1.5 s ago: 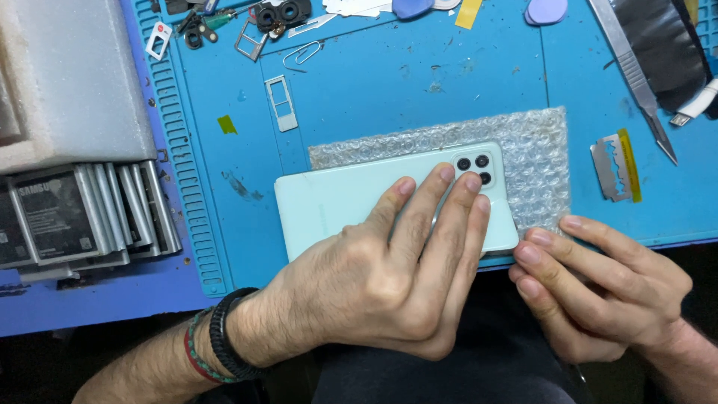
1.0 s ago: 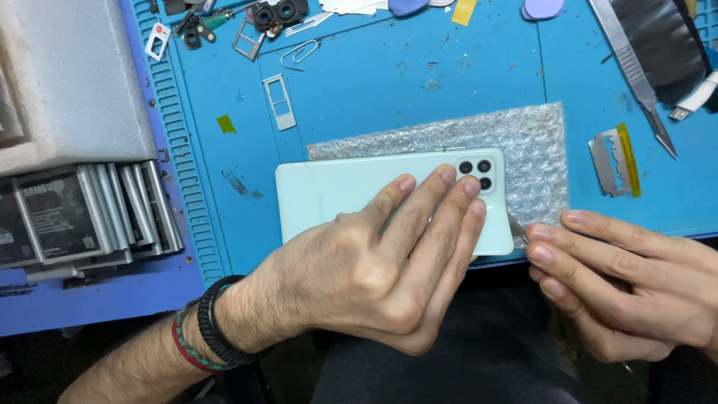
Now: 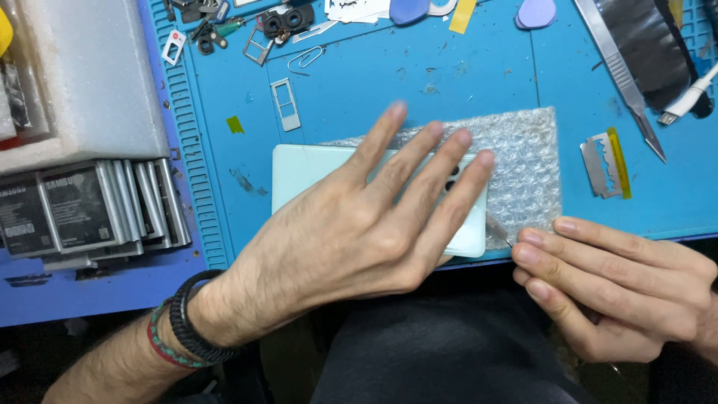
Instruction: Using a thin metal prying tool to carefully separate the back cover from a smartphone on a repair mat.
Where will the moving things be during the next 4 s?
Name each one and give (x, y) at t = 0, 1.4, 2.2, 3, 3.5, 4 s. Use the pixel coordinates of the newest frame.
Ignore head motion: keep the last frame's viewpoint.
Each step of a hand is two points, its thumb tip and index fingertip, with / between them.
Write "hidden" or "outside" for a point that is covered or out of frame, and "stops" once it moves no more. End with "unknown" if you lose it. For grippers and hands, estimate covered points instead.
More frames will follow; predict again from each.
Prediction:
mint green smartphone: (379, 201) (359, 194) (396, 194) (384, 197) (371, 200) (390, 180)
thin metal prying tool: (559, 300) (585, 301) (633, 251) (634, 238) (615, 241) (611, 198)
left hand: (460, 215)/(485, 161) (427, 212)/(441, 192) (431, 95)/(427, 120) (481, 157)/(474, 178) (477, 170)/(479, 194) (439, 153)/(421, 170)
right hand: (533, 281)/(521, 255) (558, 321)/(534, 270) (523, 200)/(538, 206) (548, 207)/(562, 210) (530, 204)/(540, 212) (544, 193)/(555, 186)

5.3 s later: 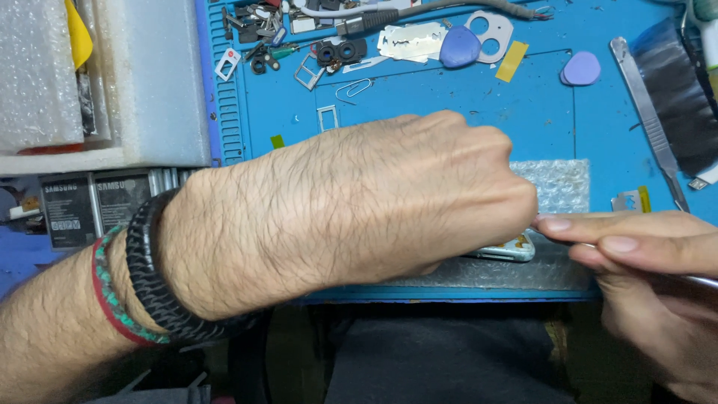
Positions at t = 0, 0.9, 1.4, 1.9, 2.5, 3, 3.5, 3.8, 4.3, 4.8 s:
mint green smartphone: (421, 222) (394, 222) (397, 229) (400, 231) stops
thin metal prying tool: (651, 269) (645, 293) (595, 323) (592, 336) (605, 208) stops
dark plastic film sheet: (679, 99) (679, 99) (679, 99) (679, 99) (679, 99) (667, 81) (630, 185) (603, 262) (632, 223) (633, 206)
left hand: (456, 205)/(451, 224) (468, 244)/(449, 258) (454, 222)/(452, 237) (462, 236)/(481, 208) (489, 278)/(511, 241) (479, 263)/(492, 245) (463, 252)/(478, 244) (469, 261)/(483, 249) (437, 225)/(458, 235) (513, 240)/(453, 252)
right hand: (579, 233)/(582, 246) (622, 322)/(630, 290) (571, 311)/(537, 266) (561, 349)/(543, 289) (660, 231)/(687, 179) (666, 63)/outside (716, 236)/(691, 172) (543, 216)/(555, 220) (615, 187)/(588, 221) (616, 205)/(612, 147)

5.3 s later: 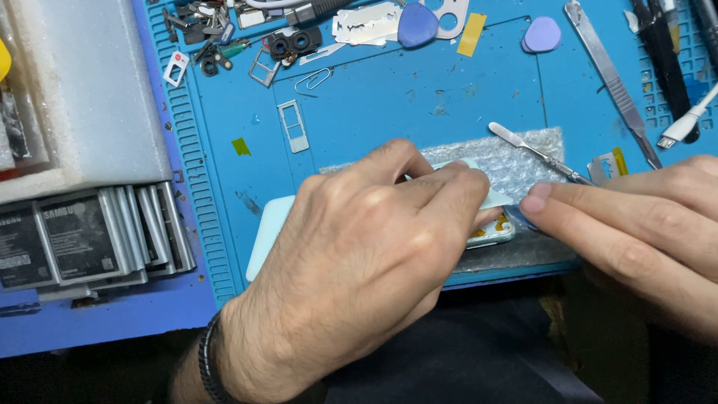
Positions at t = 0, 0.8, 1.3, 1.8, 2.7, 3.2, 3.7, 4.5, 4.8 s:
mint green smartphone: (381, 224) (378, 220) (377, 225) (371, 236) (373, 232) (366, 234) (361, 236) (361, 230) (365, 229)
dark plastic film sheet: (567, 224) (590, 214) (561, 214) (552, 212) (560, 198) (557, 191) (541, 191) stops
clear spray bottle: hidden hidden hidden hidden hidden outside (501, 17) (659, 326) (618, 327)
left hand: (480, 202)/(444, 220) (460, 191)/(444, 216) (436, 183)/(442, 219) (460, 252)/(461, 231) (474, 284)/(431, 157) (475, 277)/(431, 159) (473, 273)/(385, 168) (470, 256)/(389, 165) (473, 257)/(390, 164)
right hand: (582, 251)/(531, 196) (561, 218)/(526, 173) (512, 212)/(522, 182) (528, 252)/(535, 162) (508, 242)/(508, 196) (500, 212)/(496, 196) unknown

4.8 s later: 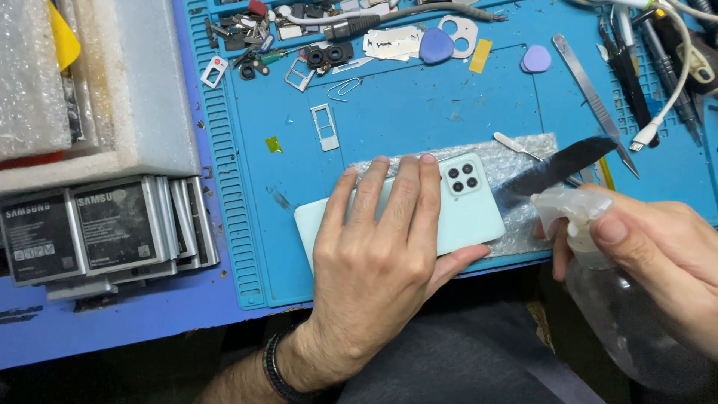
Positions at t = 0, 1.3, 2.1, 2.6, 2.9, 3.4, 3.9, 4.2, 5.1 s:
dark plastic film sheet: (554, 172) (554, 172) (550, 205) (551, 206) (549, 209) (551, 211) (550, 213) (560, 198) (561, 213)
left hand: (497, 241)/(424, 160) (481, 263)/(434, 161) (487, 271)/(462, 177) (483, 282)/(469, 173) (473, 286)/(470, 176) (494, 283)/(459, 182) (474, 290)/(465, 180) (479, 305)/(468, 190) (520, 258)/(482, 171)
right hand: (596, 212)/(553, 265) (510, 90)/(519, 68) (500, 224)/(542, 250) (500, 221)/(535, 253) (501, 221)/(535, 252) (500, 221)/(541, 257) (502, 218)/(543, 252) (517, 203)/(533, 232) (504, 222)/(545, 263)

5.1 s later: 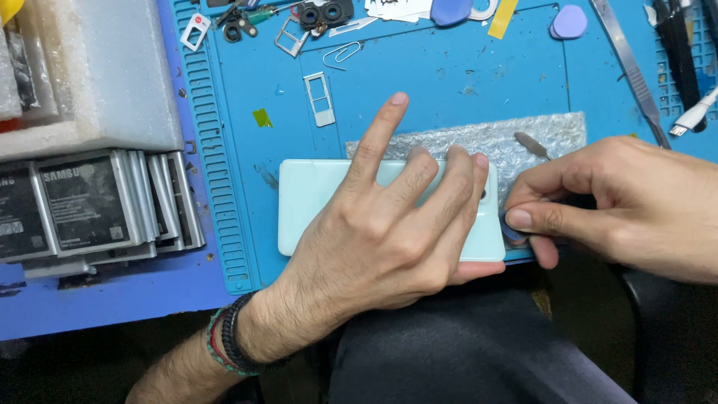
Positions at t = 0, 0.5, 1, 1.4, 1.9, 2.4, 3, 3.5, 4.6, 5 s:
mint green smartphone: (390, 210) (385, 214) (383, 217) (379, 220) (364, 231) (371, 228) (373, 233) (367, 236) (363, 234) (363, 227)
dark plastic film sheet: (567, 210) (559, 208) (560, 209) (560, 213) (564, 212) (551, 221) (545, 215) (546, 222) (539, 212) (546, 209)
left hand: (512, 264)/(478, 159) (498, 254)/(476, 160) (498, 254)/(469, 176) (495, 278)/(471, 177) (481, 301)/(449, 176) (491, 296)/(445, 185) (487, 302)/(455, 188) (478, 303)/(458, 199) (490, 292)/(449, 173) (503, 273)/(439, 162)
right hand: (503, 214)/(545, 262) (495, 206)/(530, 258) (497, 203)/(523, 253) (498, 208)/(525, 257) (506, 206)/(527, 251) (488, 223)/(506, 259) (491, 214)/(517, 260) (489, 214)/(518, 264) (484, 209)/(511, 247) (488, 208)/(522, 248)

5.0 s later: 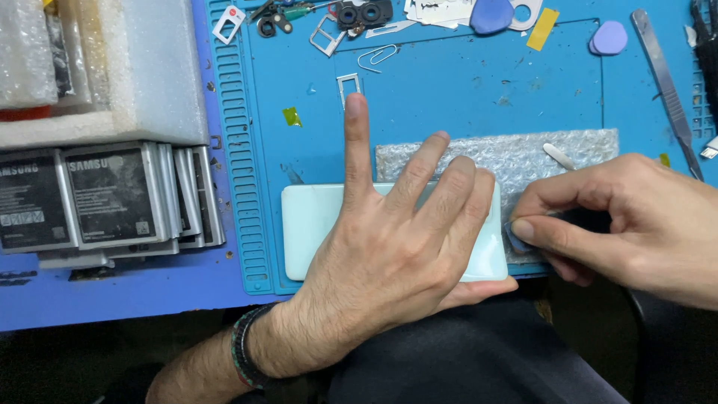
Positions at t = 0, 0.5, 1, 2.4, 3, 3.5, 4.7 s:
mint green smartphone: (393, 232) (395, 239) (387, 239) (385, 223) (403, 193) (436, 238) (483, 225)
dark plastic film sheet: (578, 223) (570, 209) (568, 215) (597, 216) (595, 218) (604, 217) (701, 140)
left hand: (534, 285)/(476, 172) (528, 291)/(482, 179) (513, 314)/(484, 197) (467, 240)/(432, 127) (396, 247)/(371, 91) (522, 262)/(445, 187) (485, 196)/(457, 242)
right hand: (513, 218)/(546, 260) (505, 206)/(520, 247) (506, 208)/(527, 253) (554, 215)/(536, 161) (545, 219)/(540, 196) (550, 219)/(551, 197) (709, 163)/(680, 148)

